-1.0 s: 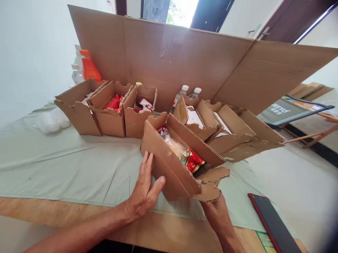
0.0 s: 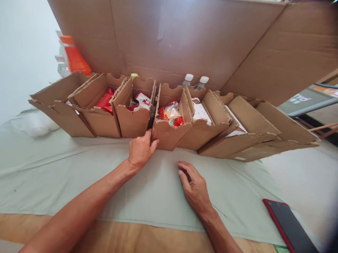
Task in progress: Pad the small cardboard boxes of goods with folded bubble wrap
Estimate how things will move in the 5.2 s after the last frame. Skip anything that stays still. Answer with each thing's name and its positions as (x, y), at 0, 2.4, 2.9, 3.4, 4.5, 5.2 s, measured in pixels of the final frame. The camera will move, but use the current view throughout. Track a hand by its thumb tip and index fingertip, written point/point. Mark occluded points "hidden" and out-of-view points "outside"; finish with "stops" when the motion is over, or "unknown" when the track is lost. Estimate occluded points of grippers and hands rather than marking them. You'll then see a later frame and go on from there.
cardboard box with yellow snack packet: (172, 118) (168, 102) stops
bubble wrap strip: (34, 124) (34, 124) (34, 118) (67, 217) (140, 224) (180, 250)
left hand: (154, 140)/(151, 134) (118, 182)/(125, 166) (31, 119)/(28, 118) (57, 188)/(54, 197) (127, 227)/(147, 189) (133, 226)/(143, 214)

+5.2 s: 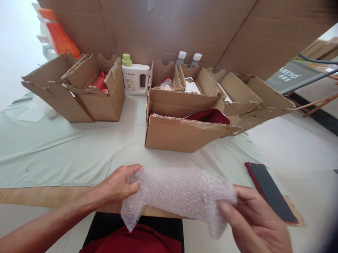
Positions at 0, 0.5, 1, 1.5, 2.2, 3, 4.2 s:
bubble wrap strip: (177, 195) (147, 173) (149, 172) (152, 171) (137, 191) (128, 155) (124, 159)
left hand: (138, 185)/(146, 178) (99, 151)/(103, 137) (135, 184)/(140, 167) (116, 173)/(117, 156) (117, 134)/(118, 116) (117, 173)/(115, 154) (119, 171)/(120, 160)
right hand: (220, 198)/(217, 192) (201, 170)/(205, 159) (163, 176)/(160, 162) (191, 165)/(193, 158) (149, 218)/(152, 188) (145, 178)/(135, 175) (137, 173)/(130, 168)

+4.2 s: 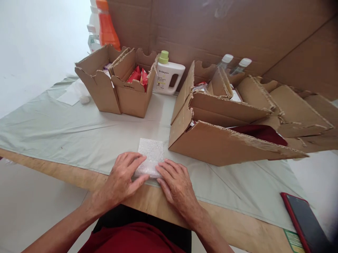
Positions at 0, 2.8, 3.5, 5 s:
cardboard box with maroon and white pouch: (227, 135) (225, 142) (225, 137) (173, 131)
bubble wrap strip: (150, 159) (216, 148) (164, 83) (164, 83)
left hand: (144, 169)/(147, 159) (205, 148)/(214, 151) (178, 143)/(170, 116) (147, 151)/(138, 129)
right hand: (161, 176)/(155, 169) (241, 141)/(223, 137) (295, 168)/(293, 153) (192, 162)/(198, 146)

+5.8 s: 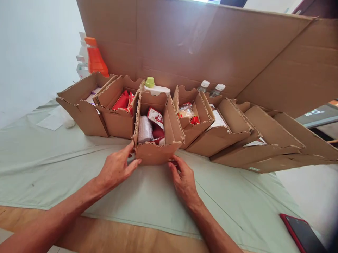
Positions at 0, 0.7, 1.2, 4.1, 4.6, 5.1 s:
cardboard box with maroon and white pouch: (156, 128) (152, 115) stops
cardboard box with red snack bags: (120, 107) (120, 107) (113, 134) (194, 150) stops
left hand: (138, 159)/(138, 148) (134, 180)/(140, 163) (79, 201)/(83, 185) unknown
right hand: (171, 163)/(167, 157) (156, 151)/(151, 140) (123, 165)/(111, 166) unknown

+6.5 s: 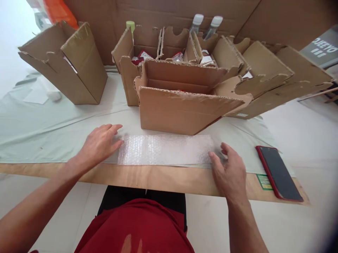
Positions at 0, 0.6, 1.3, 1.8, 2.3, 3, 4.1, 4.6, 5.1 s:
cardboard box with red snack bags: (185, 98) (185, 98) (185, 98) (185, 98) (185, 98) (185, 98) (185, 98) (185, 98) (192, 107)
bubble wrap strip: (166, 150) (163, 151) (169, 152) (144, 156) (129, 138) (125, 147) (123, 160) (174, 170) (214, 94)
left hand: (120, 138)/(120, 127) (147, 166)/(149, 148) (122, 149)/(123, 150) (117, 135)/(119, 119) (125, 150)/(118, 133) (116, 157)/(116, 146) (117, 163)/(109, 143) (149, 147)/(158, 110) (152, 104)/(162, 106)
right hand: (216, 150)/(220, 145) (194, 157)/(192, 145) (213, 153)/(214, 154) (166, 183)/(167, 164) (147, 159)/(141, 143) (141, 154)/(137, 145) (134, 165)/(127, 157) (187, 167)/(178, 161) (217, 90)/(227, 94)

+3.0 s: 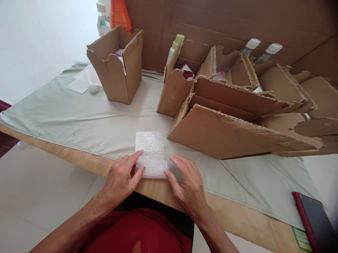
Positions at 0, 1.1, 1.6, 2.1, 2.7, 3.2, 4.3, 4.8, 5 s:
cardboard box with red snack bags: (238, 123) (238, 123) (238, 123) (238, 128) (230, 128) (231, 166) (160, 111) (148, 81) (150, 73)
bubble wrap strip: (151, 156) (148, 169) (215, 203) (264, 126) (253, 133) (253, 133) (253, 133) hidden hidden
left hand: (141, 164)/(144, 152) (144, 172)/(136, 148) (189, 168)/(217, 137) (201, 125)/(211, 129) (187, 133)/(181, 100) (172, 167)/(169, 148) (145, 142)/(138, 109) (132, 109)/(131, 110) (134, 100)/(132, 105)
right hand: (169, 169)/(167, 159) (160, 179)/(155, 168) (230, 204)/(221, 194) (270, 123)/(281, 130) (303, 159)/(304, 146) (268, 201)/(263, 205) (167, 142)/(169, 144) (162, 124)/(161, 110) (161, 130)/(159, 117)

